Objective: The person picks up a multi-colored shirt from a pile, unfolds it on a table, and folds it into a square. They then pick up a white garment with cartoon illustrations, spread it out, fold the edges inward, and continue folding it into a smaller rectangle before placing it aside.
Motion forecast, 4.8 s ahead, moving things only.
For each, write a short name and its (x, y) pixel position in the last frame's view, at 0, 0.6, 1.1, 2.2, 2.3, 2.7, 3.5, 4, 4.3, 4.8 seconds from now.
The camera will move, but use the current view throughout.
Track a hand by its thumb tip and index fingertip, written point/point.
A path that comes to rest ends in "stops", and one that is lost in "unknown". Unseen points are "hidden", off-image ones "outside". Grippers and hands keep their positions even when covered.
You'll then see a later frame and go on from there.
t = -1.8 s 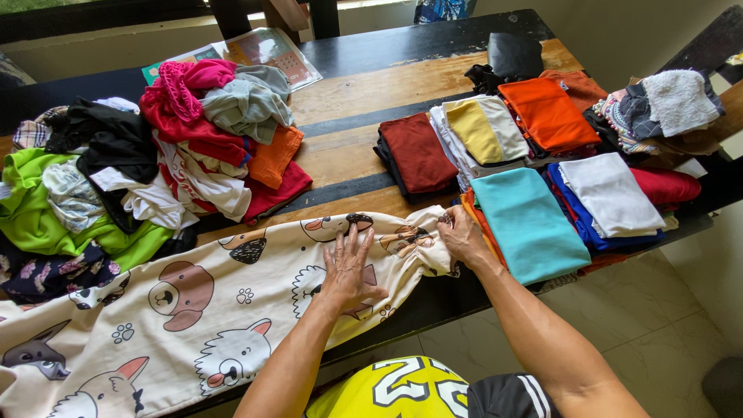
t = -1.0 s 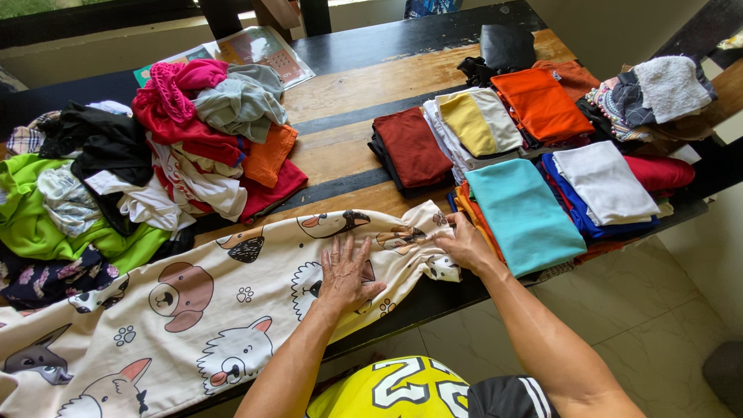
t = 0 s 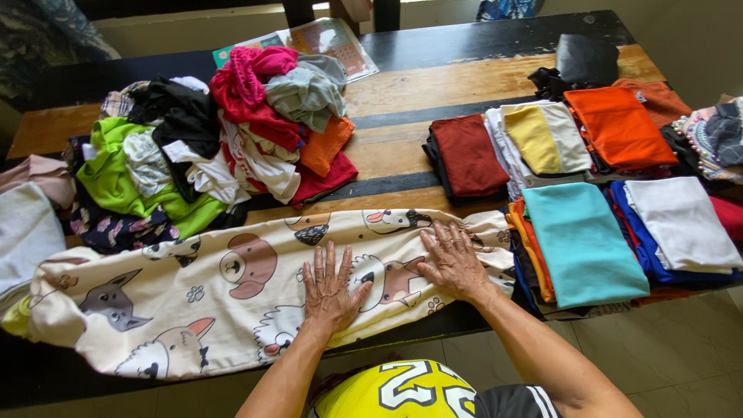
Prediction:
cream cartoon dog-print cloth: (261, 293) (265, 290) (266, 287) (203, 292) (209, 292) (209, 292) (230, 288) (214, 288) (188, 288) (253, 277)
left hand: (369, 285)/(347, 246) (242, 281)/(216, 257) (29, 296)/(1, 284) outside outside outside (7, 318)/(21, 306) outside outside (211, 258)/(216, 245)
right hand: (420, 269)/(424, 232) (357, 259)/(357, 230) (185, 283)/(172, 259) (160, 306)/(161, 266) (160, 308)/(162, 268) (157, 308)/(155, 269) (193, 290)/(187, 255) (201, 291)/(198, 257) (191, 291)/(194, 257) (235, 238)/(200, 241)

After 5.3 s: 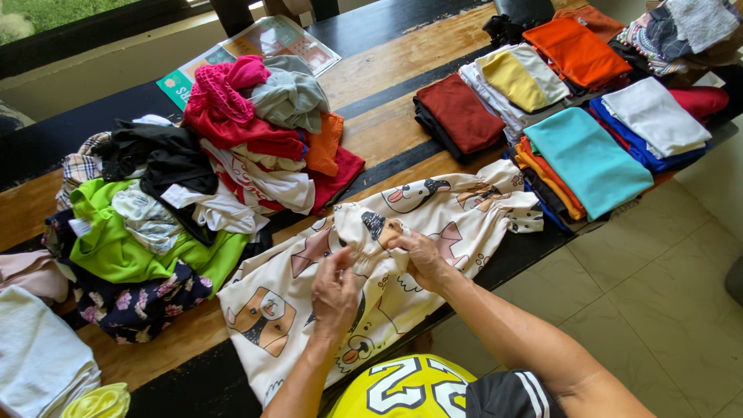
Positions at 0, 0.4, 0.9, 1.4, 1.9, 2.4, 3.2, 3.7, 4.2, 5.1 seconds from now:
cream cartoon dog-print cloth: (371, 265) (372, 269) (371, 266) (370, 264) (371, 263) (371, 265) (402, 242) (430, 225) (445, 233) (409, 238)
left hand: (348, 271)/(350, 253) (368, 291)/(359, 259) (372, 289)/(363, 249) (402, 290)/(367, 232) (333, 253)/(340, 241) (345, 265)/(349, 239) (418, 240)/(410, 208) (443, 236)/(431, 209) (345, 231)/(316, 222) (316, 279)/(309, 282)
right hand: (391, 242)/(386, 237) (390, 241)/(398, 247) (395, 225)/(401, 235) (392, 235)/(392, 240) (395, 219)/(383, 236) (381, 236)/(376, 231) (485, 181)/(475, 176) (527, 167)/(523, 171) (504, 171)/(514, 143) (388, 308)/(367, 260)

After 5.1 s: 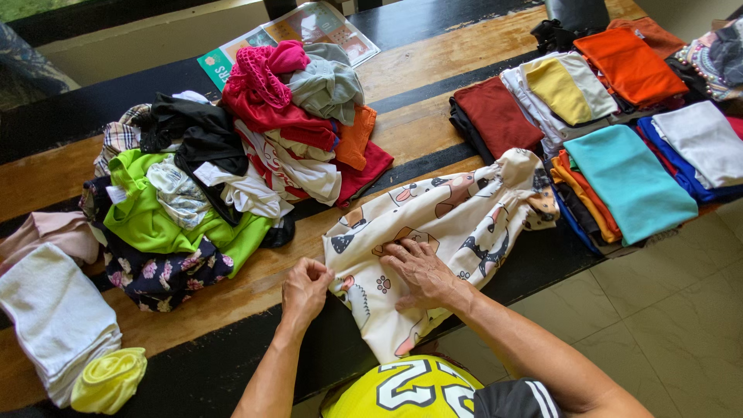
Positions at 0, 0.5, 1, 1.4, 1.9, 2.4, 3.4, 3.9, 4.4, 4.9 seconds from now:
cream cartoon dog-print cloth: (430, 242) (412, 247) (408, 245) (398, 243) (398, 247) (384, 244) (378, 260) (392, 255) (396, 257) (400, 258)
left hand: (331, 273)/(324, 275) (317, 254)/(327, 231) (320, 234)/(318, 238) (305, 237)/(297, 248) (302, 241)/(304, 244) (283, 231)/(278, 233) (334, 277)/(312, 253) (370, 294)/(317, 247) (313, 290)/(279, 302) (302, 282)/(289, 298)
right hand: (401, 310)/(384, 259) (398, 278)/(403, 264) (395, 310)/(405, 289) (403, 314)/(410, 296) (394, 305)/(406, 284) (373, 298)/(397, 253) (473, 195)/(514, 164) (483, 179)/(496, 177) (505, 231)/(498, 215) (508, 215)/(495, 207)

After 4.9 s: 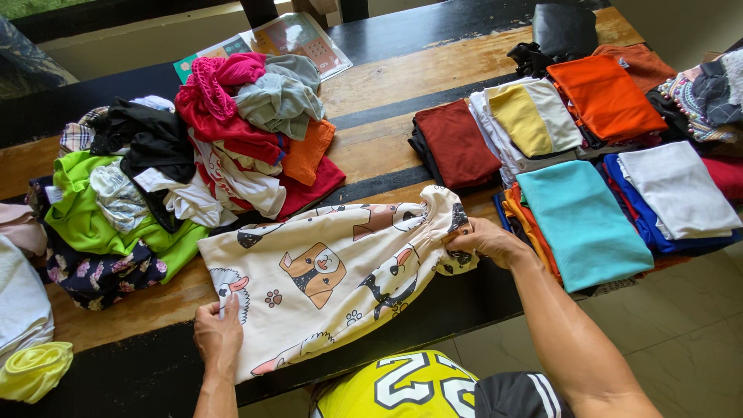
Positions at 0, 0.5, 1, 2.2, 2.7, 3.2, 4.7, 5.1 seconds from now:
cream cartoon dog-print cloth: (334, 281) (334, 282) (310, 294) (307, 295) (312, 293) (300, 299) (287, 308) (303, 303)
left hand: (236, 295)/(223, 309) (232, 301)/(227, 306) (198, 310)/(187, 318) (310, 313)/(272, 280) (227, 331)/(183, 318) (216, 306)/(207, 312) (232, 324)/(214, 270) (310, 323)/(280, 261)
right hand: (448, 248)/(440, 237) (440, 219)/(435, 227) (431, 248)/(428, 232) (395, 261)/(401, 224) (395, 260)/(402, 222) (312, 311)/(313, 271) (264, 319)/(274, 284) (297, 285)/(290, 273)

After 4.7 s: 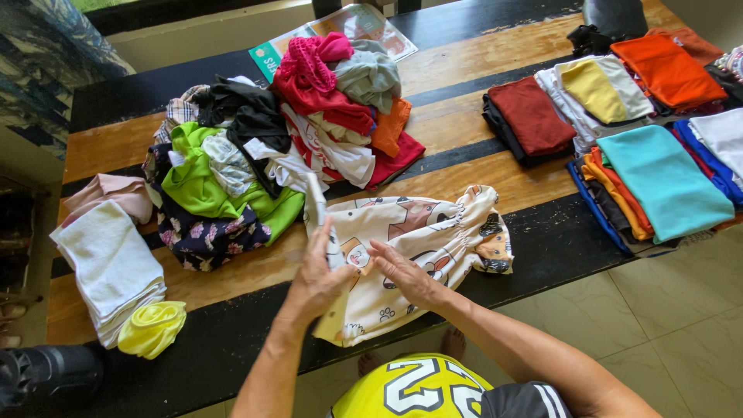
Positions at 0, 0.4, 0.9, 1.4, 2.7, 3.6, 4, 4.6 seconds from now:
cream cartoon dog-print cloth: (395, 258) (410, 252) (401, 255) (403, 256) (400, 255) (361, 262) (419, 250) (421, 252)
left hand: (350, 268)/(323, 223) (420, 270)/(388, 213) (356, 260)/(328, 240) (363, 262)/(326, 245) (360, 258)/(326, 236) (338, 249)/(331, 230) (445, 244)/(425, 206) (396, 264)/(377, 261)
right hand: (376, 266)/(373, 239) (408, 233)/(388, 229) (408, 253)/(401, 223) (427, 248)/(431, 218) (397, 290)/(399, 248) (371, 265)/(362, 241) (462, 208)/(437, 210) (453, 234)/(459, 211)

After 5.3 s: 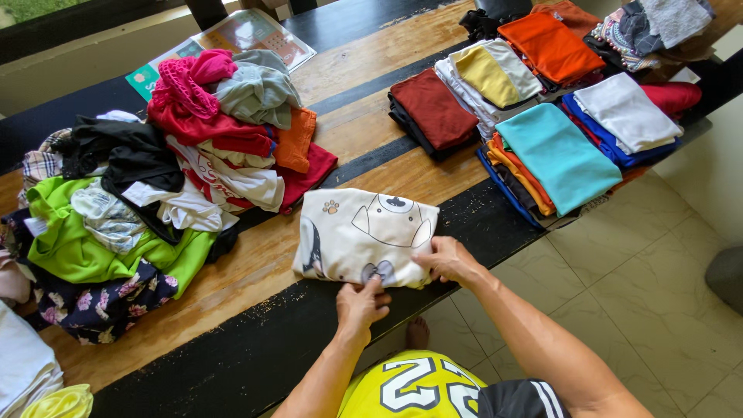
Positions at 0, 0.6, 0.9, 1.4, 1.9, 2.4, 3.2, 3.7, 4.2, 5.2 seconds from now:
left hand: (377, 276)/(374, 283) (324, 288)/(316, 286) (325, 281)/(322, 285) (326, 279)/(326, 280) (312, 277)/(315, 278) (314, 289)/(313, 288) (308, 248)/(298, 244) (382, 256)/(363, 213) (347, 239)/(315, 208) (368, 268)/(358, 277)
right hand: (410, 259)/(417, 264) (431, 246)/(442, 250) (435, 262)/(445, 262) (433, 262)/(444, 269) (442, 249)/(446, 255) (442, 263)/(448, 263) (434, 222)/(448, 220) (384, 245)/(387, 212) (405, 243)/(410, 208) (398, 229)/(394, 202)

